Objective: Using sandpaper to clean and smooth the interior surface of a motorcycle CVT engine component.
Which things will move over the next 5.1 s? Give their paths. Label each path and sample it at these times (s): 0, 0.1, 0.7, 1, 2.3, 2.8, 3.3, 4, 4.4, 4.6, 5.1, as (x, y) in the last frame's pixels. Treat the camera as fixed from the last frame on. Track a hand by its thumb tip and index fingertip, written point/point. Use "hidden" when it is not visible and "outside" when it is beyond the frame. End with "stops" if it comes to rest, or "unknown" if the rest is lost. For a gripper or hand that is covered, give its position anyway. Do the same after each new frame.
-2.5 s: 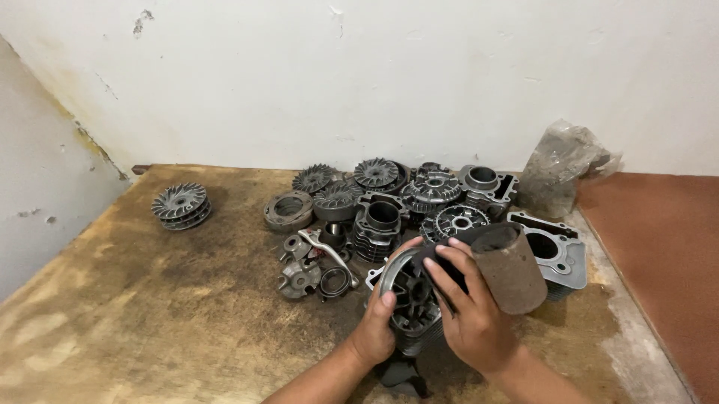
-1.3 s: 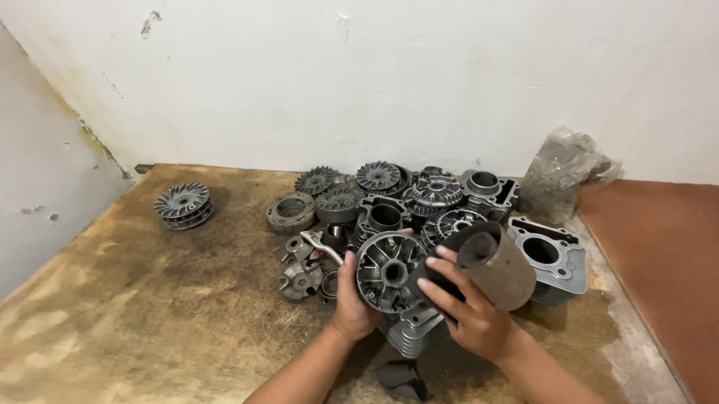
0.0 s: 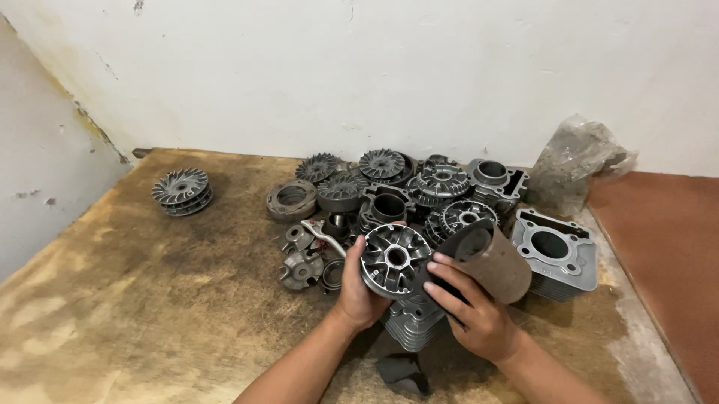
roll of sandpaper: (480, 264) (478, 260) (458, 277) (459, 270) (460, 275) (461, 277) (473, 269) (466, 277) (463, 280) (470, 262) (460, 265)
left hand: (361, 237)/(404, 226) (359, 239)/(403, 232) (363, 247)/(387, 220) stops
right hand: (441, 301)/(425, 286) (436, 308)/(424, 292) (420, 318)/(405, 304) (423, 314)/(405, 300) (415, 319)/(402, 305) (425, 321)/(406, 304) (426, 305)/(415, 283) (430, 313)/(408, 296) (431, 311)/(411, 297) (438, 302)/(418, 284) (435, 311)/(422, 297)

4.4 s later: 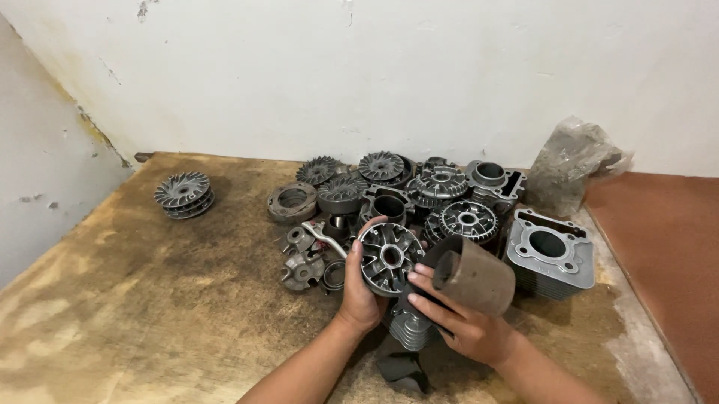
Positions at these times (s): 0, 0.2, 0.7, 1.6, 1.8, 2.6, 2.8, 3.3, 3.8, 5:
roll of sandpaper: (463, 279) (470, 262) (460, 264) (457, 264) (454, 262) (451, 259) (451, 256) (449, 257) (453, 258) (459, 259)
left hand: (357, 242)/(388, 217) (360, 240)/(388, 215) (360, 241)/(390, 217) (362, 240)/(391, 217) (361, 240)/(390, 217) (360, 243)/(392, 217) (359, 241)/(391, 216) (361, 241)/(390, 215) (359, 241)/(393, 215) (355, 234)/(404, 216)

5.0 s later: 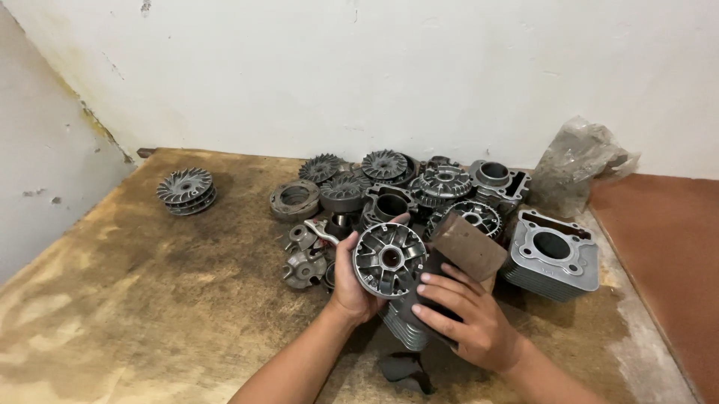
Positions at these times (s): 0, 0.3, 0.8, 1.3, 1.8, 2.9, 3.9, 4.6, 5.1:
left hand: (355, 234)/(405, 215) (357, 234)/(409, 218) (355, 231)/(405, 219) (356, 233)/(403, 212) (357, 235)/(399, 209) (348, 232)/(386, 204) (358, 238)/(386, 211) (353, 233)/(385, 204) (352, 234)/(384, 203)
right hand: (432, 321)/(416, 308) (436, 310)/(423, 296) (430, 320)/(420, 305) (426, 319)/(411, 303) (436, 300)/(422, 286) (431, 303)/(409, 298) (432, 304)/(417, 290) stops

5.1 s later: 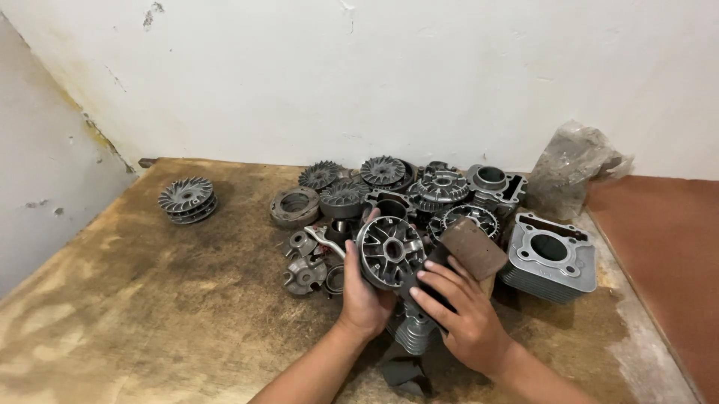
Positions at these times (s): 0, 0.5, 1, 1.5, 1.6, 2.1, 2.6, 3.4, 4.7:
round ribbed metal CVT pulley: (391, 252) (391, 254) (392, 258) (391, 260) (391, 260) (390, 261) (387, 263) (394, 271) (397, 271)
roll of sandpaper: (461, 260) (453, 267) (452, 269) (455, 268) (456, 269) (449, 272) (446, 275) (473, 262) (493, 248)
left hand: (350, 239)/(381, 208) (357, 245)/(382, 213) (357, 250)/(389, 216) (353, 248)/(390, 217) (354, 248)/(389, 219) (355, 249)/(388, 220) (350, 247)/(387, 223) (352, 246)/(408, 230) (363, 243)/(411, 228)
right hand: (431, 309)/(413, 290) (426, 319)/(401, 297) (422, 320)/(397, 296) (423, 318)/(403, 292) (425, 317)/(402, 292) (417, 326)/(395, 307) (412, 330)/(394, 316) (435, 322)/(416, 309) (460, 294)/(443, 277)

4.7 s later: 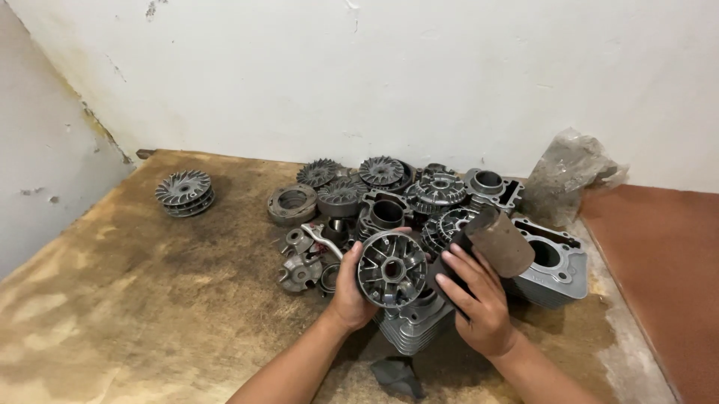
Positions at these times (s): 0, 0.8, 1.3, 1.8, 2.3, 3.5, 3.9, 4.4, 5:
round ribbed metal CVT pulley: (392, 270) (407, 280) (410, 282) (413, 291) stops
roll of sandpaper: (486, 250) (483, 253) (480, 259) (470, 275) (479, 272) (478, 267) (477, 276) (486, 272) (468, 284)
left hand: (359, 241)/(407, 229) (383, 259)/(428, 241) (389, 264)/(430, 246) (395, 271)/(435, 258) (396, 268)/(438, 257) (399, 276)/(432, 257) (383, 262)/(435, 261) (381, 261)/(434, 264) (379, 264)/(427, 265)
right hand: (453, 295)/(436, 277) (430, 303)/(424, 287) (430, 315)/(417, 297) (426, 328)/(410, 314) (429, 321)/(418, 302) (424, 316)/(415, 292) (419, 317)/(408, 297) (423, 314)/(414, 295) (412, 330)/(402, 316)

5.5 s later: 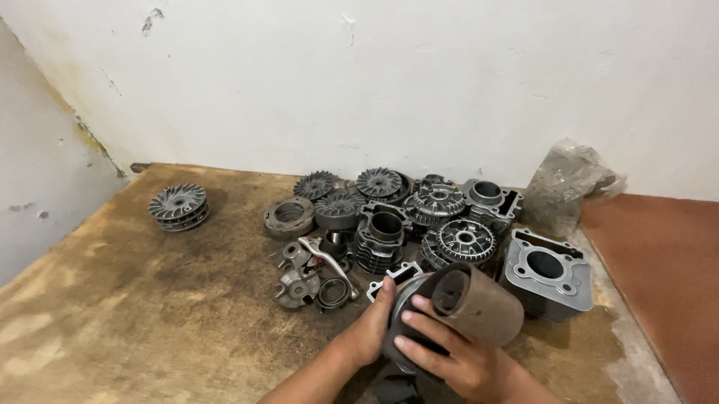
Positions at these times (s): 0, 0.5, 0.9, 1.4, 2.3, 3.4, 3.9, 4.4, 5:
roll of sandpaper: (465, 307) (469, 305) (469, 303) (459, 308) (456, 301) (472, 291) (463, 294) (460, 304) (472, 292)
left hand: (383, 279)/(432, 283) (383, 281)/(437, 280) (386, 281)/(433, 279) (384, 275)/(427, 283) (386, 269)/(434, 267) (385, 276)/(428, 258) (390, 281)/(433, 266) stops
right hand: (415, 355)/(399, 344) (413, 347)/(399, 338) (415, 343)/(399, 333) (412, 355)/(396, 340) (411, 358)/(399, 342) (420, 335)/(407, 313) (419, 341)/(399, 327) (420, 350)/(396, 334) (417, 340)/(403, 317)

